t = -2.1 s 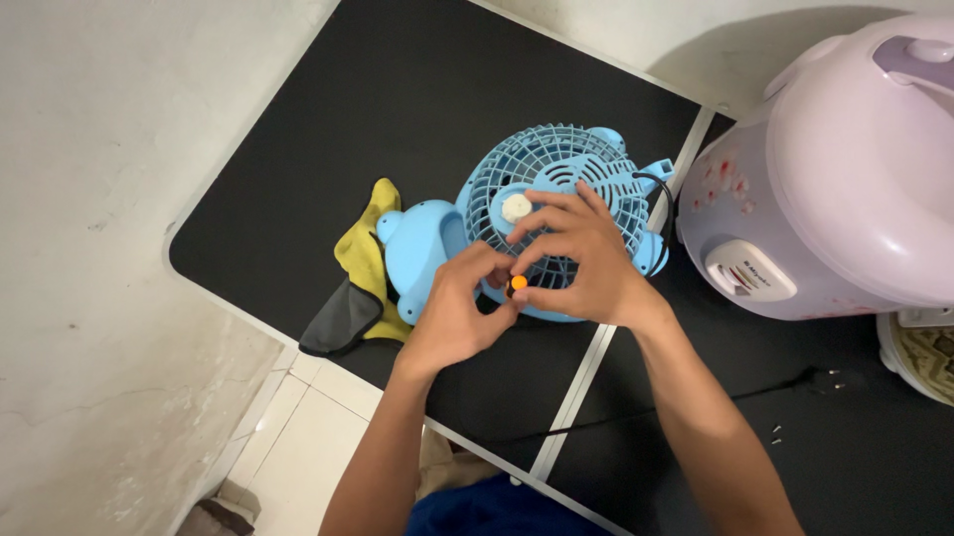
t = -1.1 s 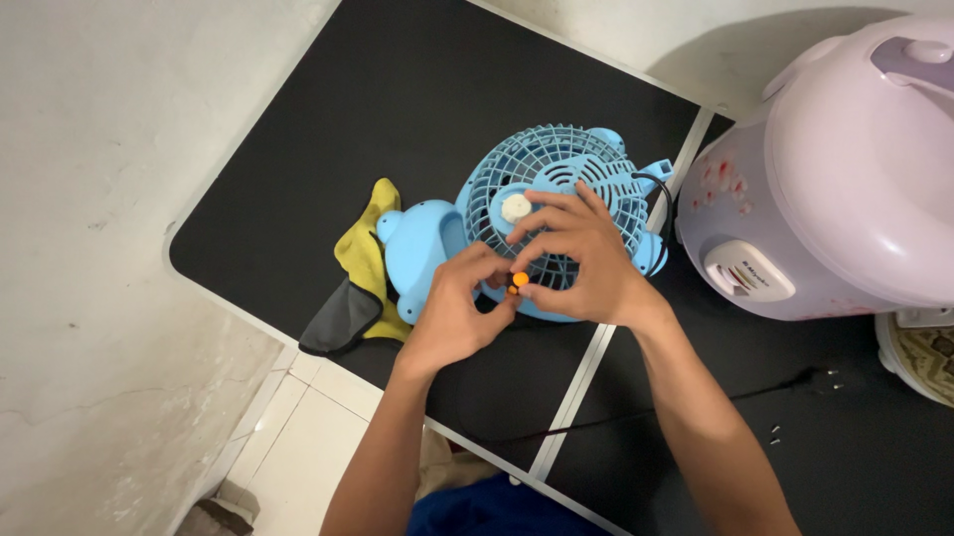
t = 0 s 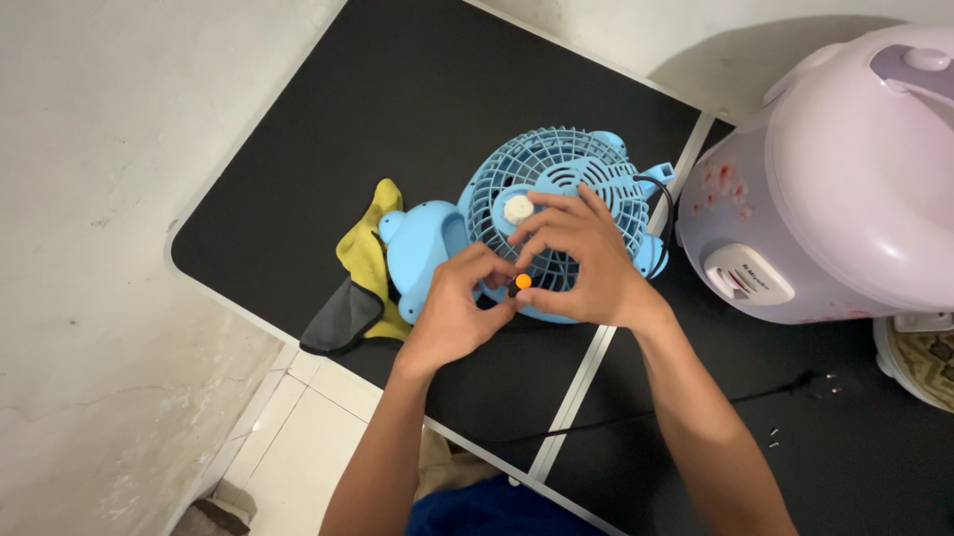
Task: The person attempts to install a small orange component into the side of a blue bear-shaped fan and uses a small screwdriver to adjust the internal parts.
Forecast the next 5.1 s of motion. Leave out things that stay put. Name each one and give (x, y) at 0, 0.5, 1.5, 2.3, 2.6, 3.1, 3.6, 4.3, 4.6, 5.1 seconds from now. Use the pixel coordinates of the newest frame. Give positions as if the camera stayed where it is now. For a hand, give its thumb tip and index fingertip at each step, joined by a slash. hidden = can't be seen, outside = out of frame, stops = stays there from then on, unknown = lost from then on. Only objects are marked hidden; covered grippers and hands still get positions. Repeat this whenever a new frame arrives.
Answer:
orange and black screwdriver: (519, 286) (517, 286) (515, 290) (456, 269) (449, 277) (443, 285) (442, 284) (440, 286) (441, 283) (442, 261)
left hand: (522, 303)/(516, 279) (527, 298)/(517, 277) (527, 302)/(514, 284) (471, 284)/(455, 264) (462, 290)/(448, 271) (459, 298)/(442, 279) (457, 293)/(441, 279) (456, 295)/(430, 287) (447, 303)/(455, 270) (461, 277)/(453, 251)
right hand: (525, 299)/(532, 277) (525, 296)/(528, 282) (522, 300)/(533, 283) (510, 274)/(517, 261) (492, 273)/(495, 261) (461, 292)/(455, 268) (453, 291)/(449, 272) (442, 302)/(448, 279) (449, 290)/(447, 277) (460, 292)/(453, 252)

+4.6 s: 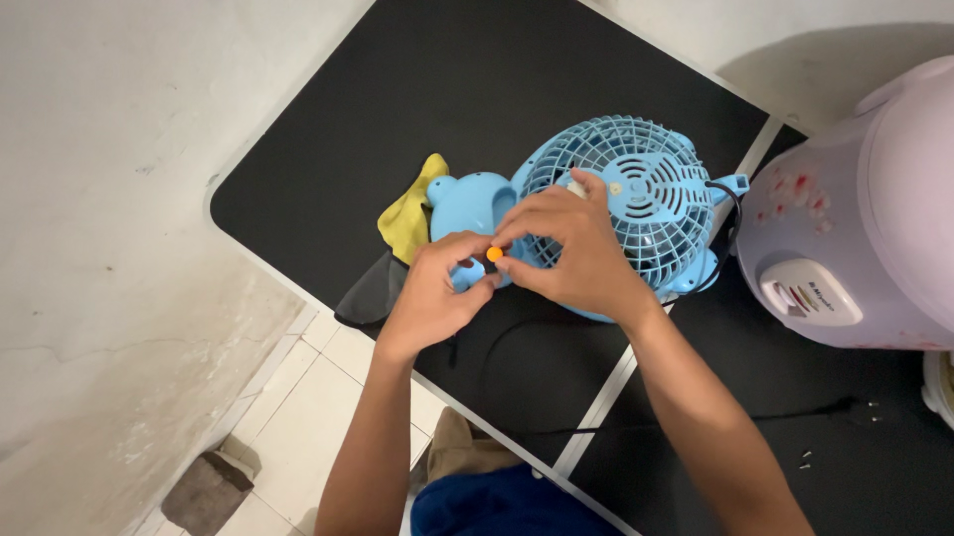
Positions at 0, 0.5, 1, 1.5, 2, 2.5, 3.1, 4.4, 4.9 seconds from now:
orange and black screwdriver: (492, 261) (497, 238) (599, 263) (740, 342) (750, 352) (747, 354) (723, 348) stops
blue bear-shaped fan: (589, 213) (589, 213) (589, 213) (589, 213) (589, 213) (589, 213) (589, 213) (608, 212) (625, 184)
left hand: (496, 282)/(509, 249) (515, 257)/(511, 228) (605, 278)/(591, 251) (729, 363)/(744, 336) (724, 364)/(738, 347) (720, 364)/(738, 343) (720, 334)/(735, 304) (461, 230)/(453, 211) (496, 265)/(490, 248)
right hand: (502, 269)/(501, 255) (514, 271)/(512, 229) (616, 280)/(617, 249) (757, 356)/(760, 330) (765, 367)/(769, 348) (757, 372)/(765, 344) (711, 335)/(726, 286) (507, 285)/(493, 219) (512, 302)/(534, 218)

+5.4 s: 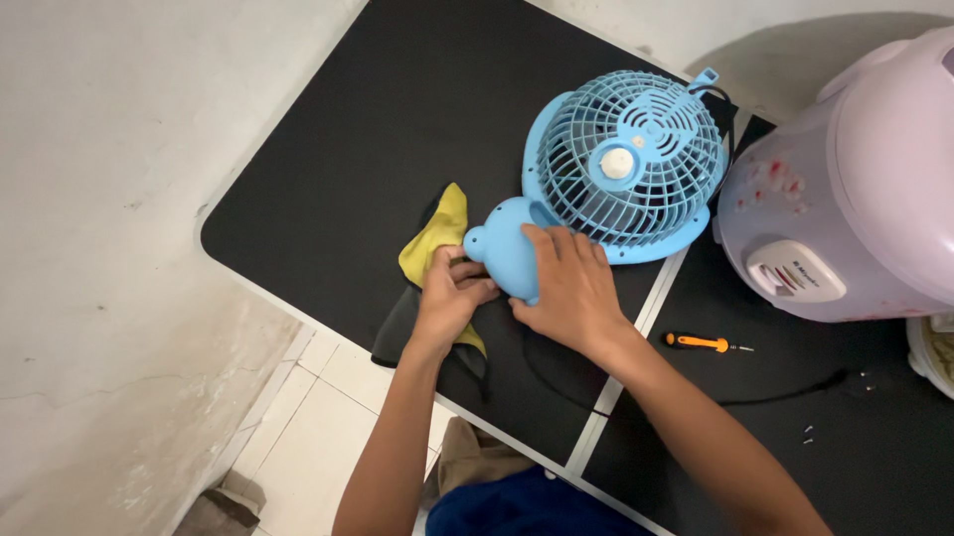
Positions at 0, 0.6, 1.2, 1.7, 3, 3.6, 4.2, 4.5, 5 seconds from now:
left hand: (490, 282)/(475, 253) (501, 288)/(484, 242) (505, 287)/(487, 240) (501, 292)/(487, 243) (498, 282)/(479, 245) (513, 296)/(536, 240) (544, 291)/(595, 251) (543, 306)/(597, 257) (567, 316)/(622, 259)
right hand: (518, 302)/(530, 227) (527, 302)/(538, 224) (532, 301)/(539, 221) (532, 303)/(540, 222) (528, 300)/(537, 224) (559, 334)/(587, 249) (572, 330)/(625, 260) (582, 330)/(629, 258) (584, 331)/(626, 252)

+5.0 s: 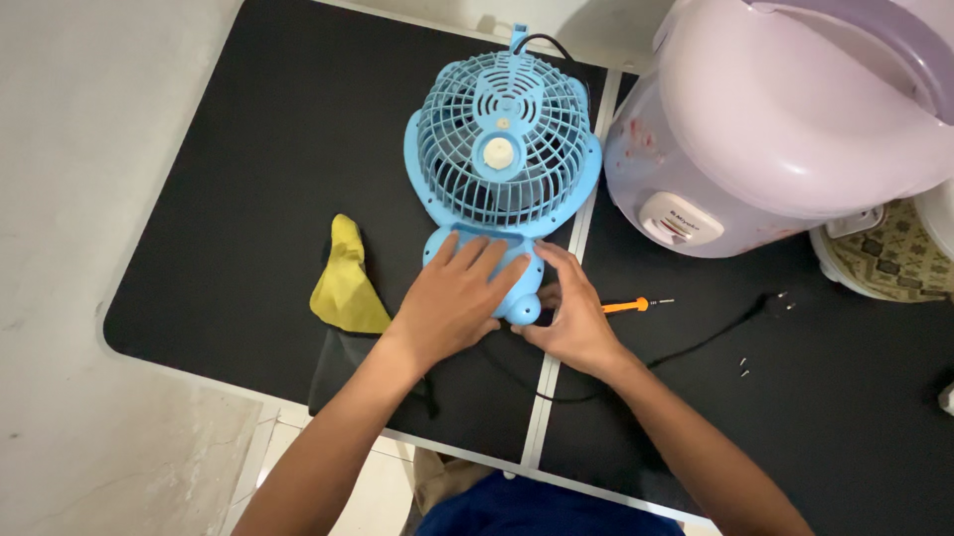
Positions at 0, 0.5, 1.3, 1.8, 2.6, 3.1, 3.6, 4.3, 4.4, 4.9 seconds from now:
orange and black screwdriver: (625, 307) (625, 307) (625, 307) (604, 307) (573, 240) (565, 244) (558, 249) stops
left hand: (494, 322)/(525, 256) (489, 323)/(522, 263) (496, 326)/(521, 268) (500, 321)/(522, 268) (497, 325)/(533, 282) stops
right hand: (517, 331)/(537, 245) (522, 331)/(538, 246) (521, 332)/(537, 246) (604, 323)/(597, 299) (572, 243)/(575, 215) (565, 249)/(567, 221) (560, 257)/(555, 223) (560, 259)/(552, 226) (559, 260)/(546, 228) (550, 262)/(550, 235)

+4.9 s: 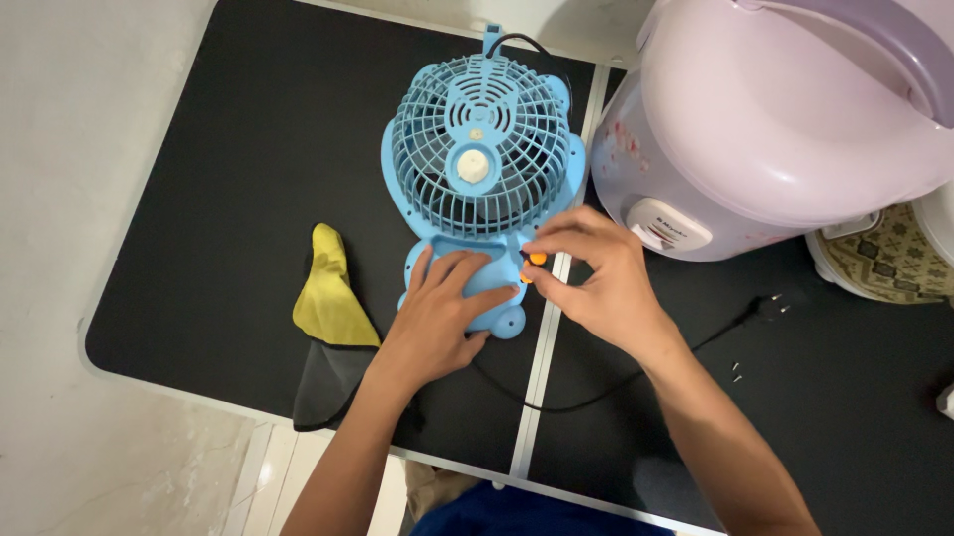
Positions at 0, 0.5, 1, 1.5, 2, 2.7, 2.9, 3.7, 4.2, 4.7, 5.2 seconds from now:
orange and black screwdriver: (532, 268) (531, 264) (532, 261) (529, 265) (528, 265) (527, 266) (526, 263) (541, 257) (573, 264) (567, 272) (583, 287)
right hand: (531, 272)/(530, 245) (550, 263)/(532, 240) (533, 264)/(533, 233) (544, 261)/(527, 238) (522, 271)/(523, 253) (525, 264)/(527, 242) (531, 264)/(523, 233) (552, 258)/(544, 231) (570, 274)/(560, 252) (562, 281)/(557, 258) (505, 350)/(520, 263)

